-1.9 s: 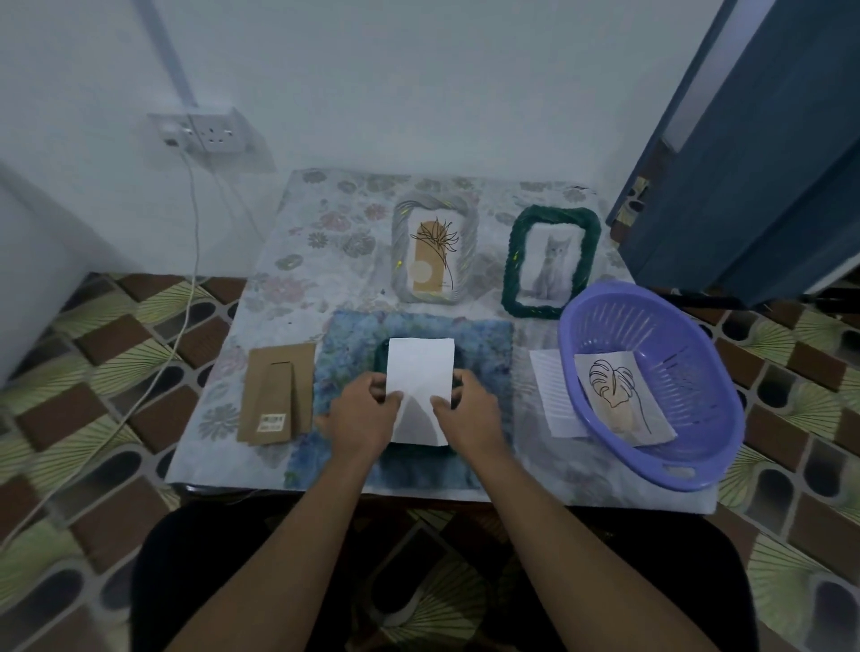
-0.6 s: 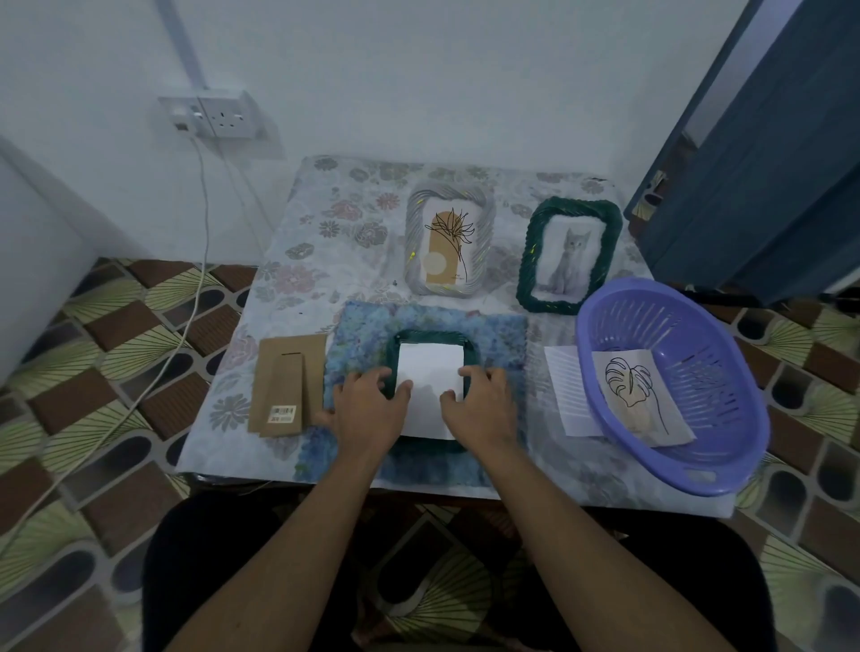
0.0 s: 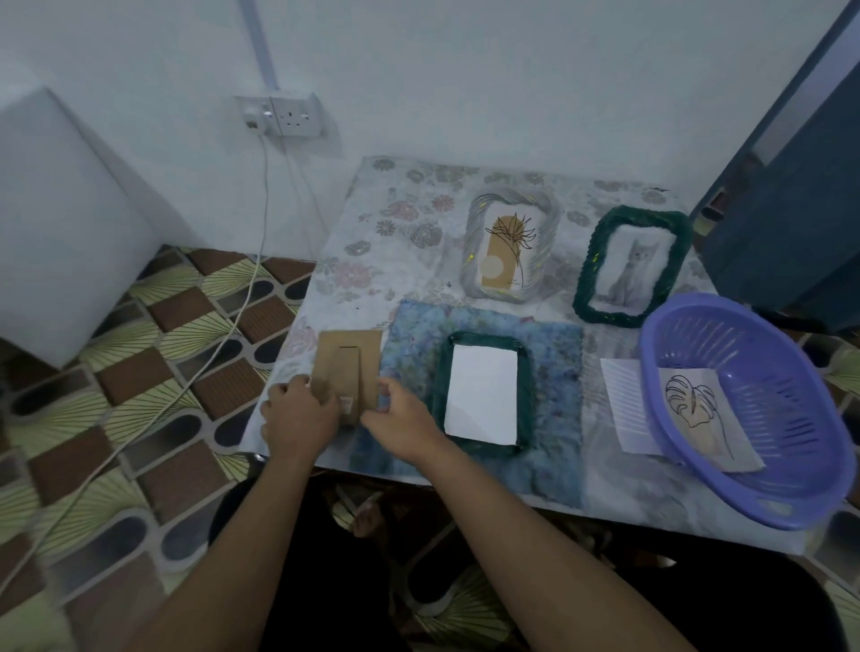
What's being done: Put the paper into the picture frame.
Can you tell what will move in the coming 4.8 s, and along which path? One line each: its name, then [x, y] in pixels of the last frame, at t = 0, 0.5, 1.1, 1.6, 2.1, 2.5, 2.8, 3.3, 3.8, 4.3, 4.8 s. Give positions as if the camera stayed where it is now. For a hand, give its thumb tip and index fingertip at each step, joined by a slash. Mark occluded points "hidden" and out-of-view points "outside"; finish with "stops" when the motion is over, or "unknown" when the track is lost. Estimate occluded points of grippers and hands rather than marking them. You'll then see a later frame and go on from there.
brown cardboard frame backing: [345, 376] [343, 370] [438, 357] [484, 389] stops
left hand: [334, 392]/[307, 383] [313, 376]/[310, 371] [399, 364]/[397, 354] [456, 379]/[448, 388] stops
right hand: [362, 411]/[376, 377] [349, 407]/[364, 382] [476, 364]/[473, 366] [516, 392]/[515, 396] [514, 392]/[515, 397] [517, 392]/[516, 396] [515, 391]/[514, 395] [515, 395]/[519, 391] [517, 386]/[514, 382] stops

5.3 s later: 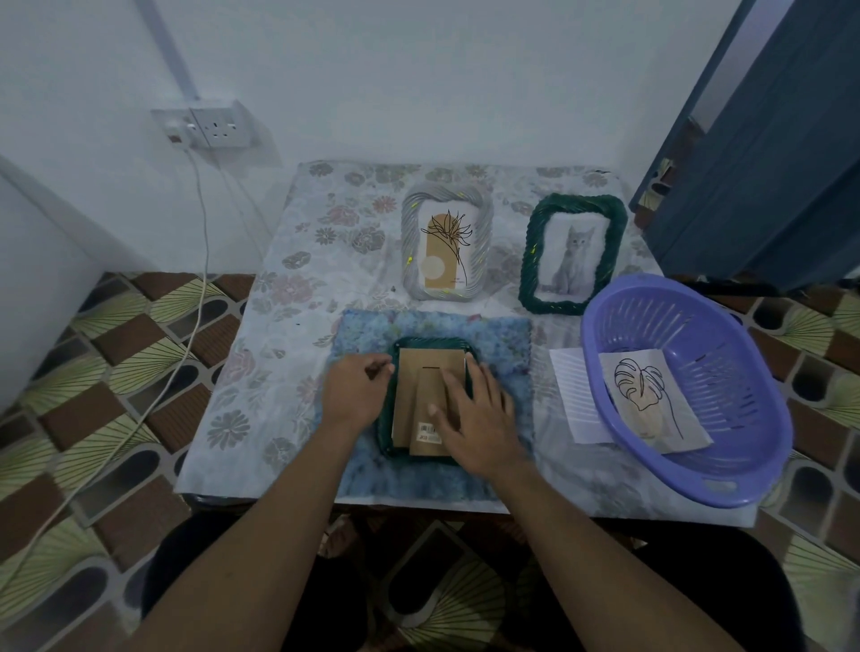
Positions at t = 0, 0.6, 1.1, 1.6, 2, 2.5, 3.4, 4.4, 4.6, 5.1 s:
left hand: [388, 361]/[387, 359] [391, 388]/[380, 415] [400, 407]/[388, 419] [398, 353]/[397, 343] [401, 342]/[400, 341] [399, 343]/[402, 345] [405, 397]/[397, 370] [414, 410]/[398, 370] stops
right hand: [434, 401]/[446, 366] [453, 391]/[464, 370] [440, 395]/[451, 366] [436, 399]/[448, 369] [436, 398]/[447, 367] [436, 400]/[448, 368] [436, 397]/[447, 367] [475, 361]/[468, 349] [478, 356]/[470, 342] [458, 351]/[468, 349]

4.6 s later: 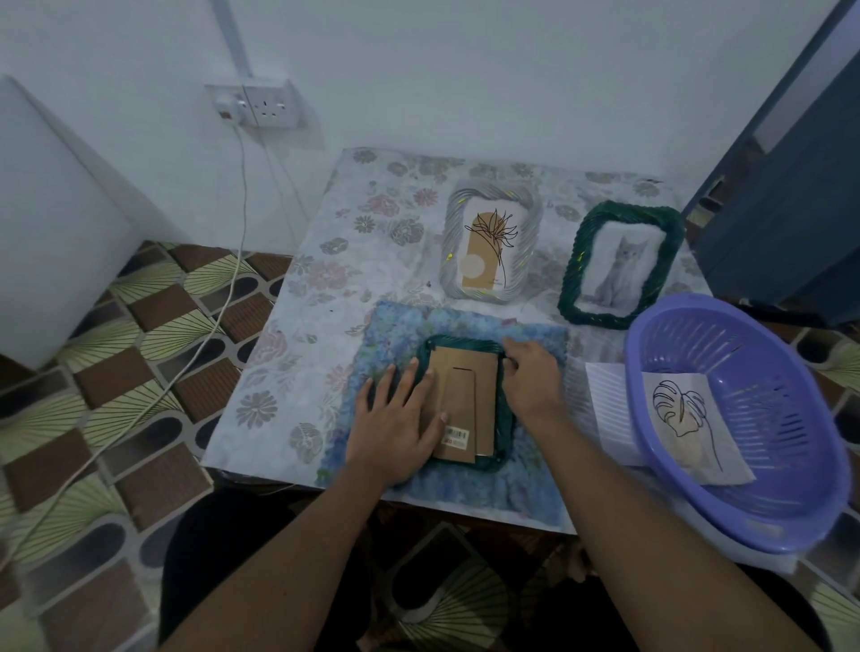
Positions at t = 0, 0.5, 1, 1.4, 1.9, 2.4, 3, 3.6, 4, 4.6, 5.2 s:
left hand: [442, 410]/[428, 367] [443, 411]/[428, 367] [442, 412]/[428, 366] [442, 411]/[428, 368] [445, 413]/[427, 370] [443, 413]/[427, 370] [445, 412]/[427, 369] [443, 412]/[427, 369] [422, 399]/[427, 371] [417, 445]/[416, 426] [431, 450]/[424, 438]
right hand: [511, 362]/[504, 346] [492, 355]/[502, 354] [492, 361]/[510, 361] [488, 360]/[502, 356] [489, 359]/[499, 354] [492, 366]/[489, 359] [494, 365]/[495, 352] [470, 407]/[478, 368] stops

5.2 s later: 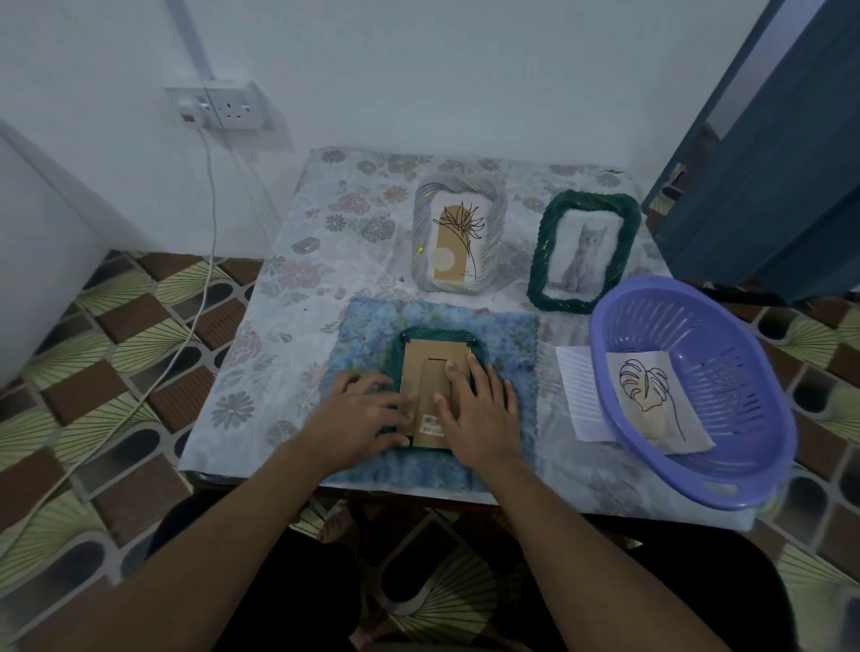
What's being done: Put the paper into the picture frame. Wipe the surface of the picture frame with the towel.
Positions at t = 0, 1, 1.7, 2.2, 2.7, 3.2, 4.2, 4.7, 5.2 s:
brown cardboard frame backing: [433, 393] [433, 393] [433, 393] [433, 393] [433, 393] [433, 393] [434, 391] [469, 378] hidden
green picture frame: [434, 390] [434, 390] [434, 390] [434, 390] [434, 390] [434, 390] [436, 389] [466, 376] [529, 378]
left hand: [408, 438]/[402, 428] [424, 419]/[419, 382] [423, 421]/[417, 378] [423, 422]/[417, 379] [424, 422]/[417, 379] [423, 421]/[417, 379] [426, 423]/[383, 375] [436, 348]/[440, 340] [411, 390]/[375, 357]
right hand: [441, 392]/[451, 361] [441, 392]/[450, 361] [461, 426]/[478, 405] [462, 440]/[475, 442] [462, 440]/[465, 446] [480, 420]/[466, 413] [445, 414]/[441, 382] [489, 359]/[471, 365] [524, 389]/[539, 344]

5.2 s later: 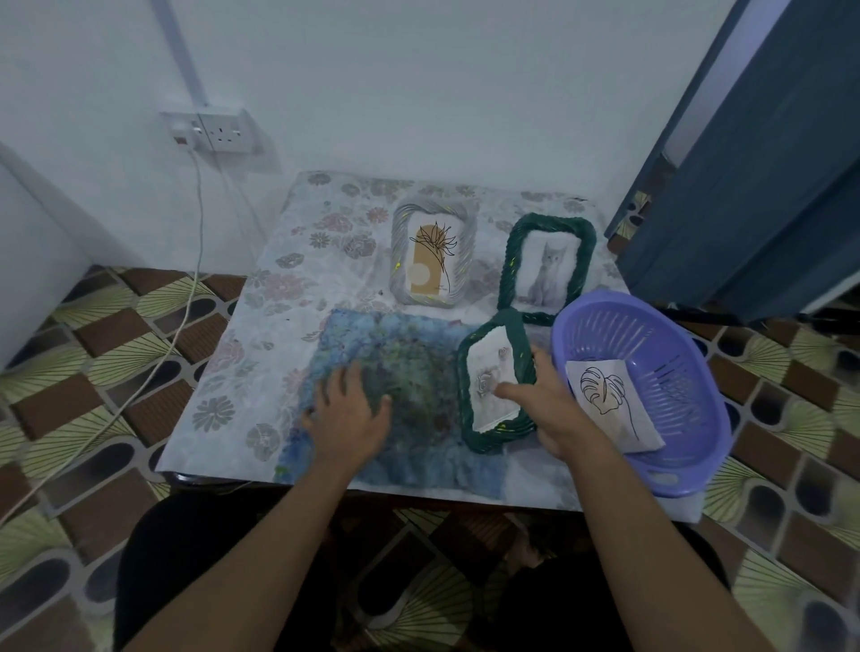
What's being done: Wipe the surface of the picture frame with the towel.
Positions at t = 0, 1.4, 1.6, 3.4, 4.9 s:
white paper with rose drawing: [492, 378] [432, 377] [442, 346] [442, 353] [432, 351]
green picture frame: [494, 380] [427, 381] [442, 358] [442, 355] [428, 359]
mottled blue towel: [402, 401] [390, 339] [404, 390] [323, 382] [413, 361]
left hand: [386, 393]/[353, 363] [395, 345]/[384, 308] [425, 410]/[422, 365] [288, 339]/[316, 336] [413, 357]/[401, 367]
right hand: [490, 390]/[504, 349] [432, 416]/[459, 337] [443, 390]/[478, 329] [446, 397]/[467, 338] [432, 397]/[443, 343]

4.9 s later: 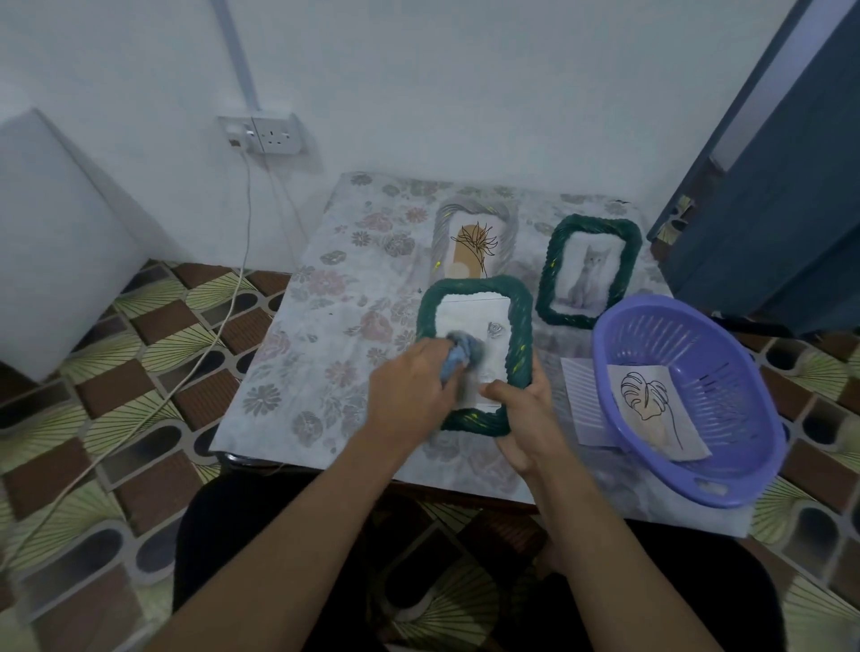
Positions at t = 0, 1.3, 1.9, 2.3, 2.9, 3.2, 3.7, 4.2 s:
white paper with rose drawing: [476, 347] hidden [487, 353] [486, 355] [496, 373] [513, 362] [499, 347] [494, 352]
green picture frame: [472, 355] hidden [487, 357] [486, 359] [499, 376] [510, 368] [493, 358] [493, 358]
mottled blue towel: [456, 356] [403, 409] [425, 413] [430, 426] [407, 402] [443, 378] [432, 370] [436, 376]
left hand: [457, 353]/[444, 362] [378, 354]/[403, 362] [408, 354]/[425, 377] [409, 353]/[419, 395] [421, 337]/[430, 365] [460, 383]/[449, 341] [441, 363]/[410, 314] [433, 370]/[410, 317]

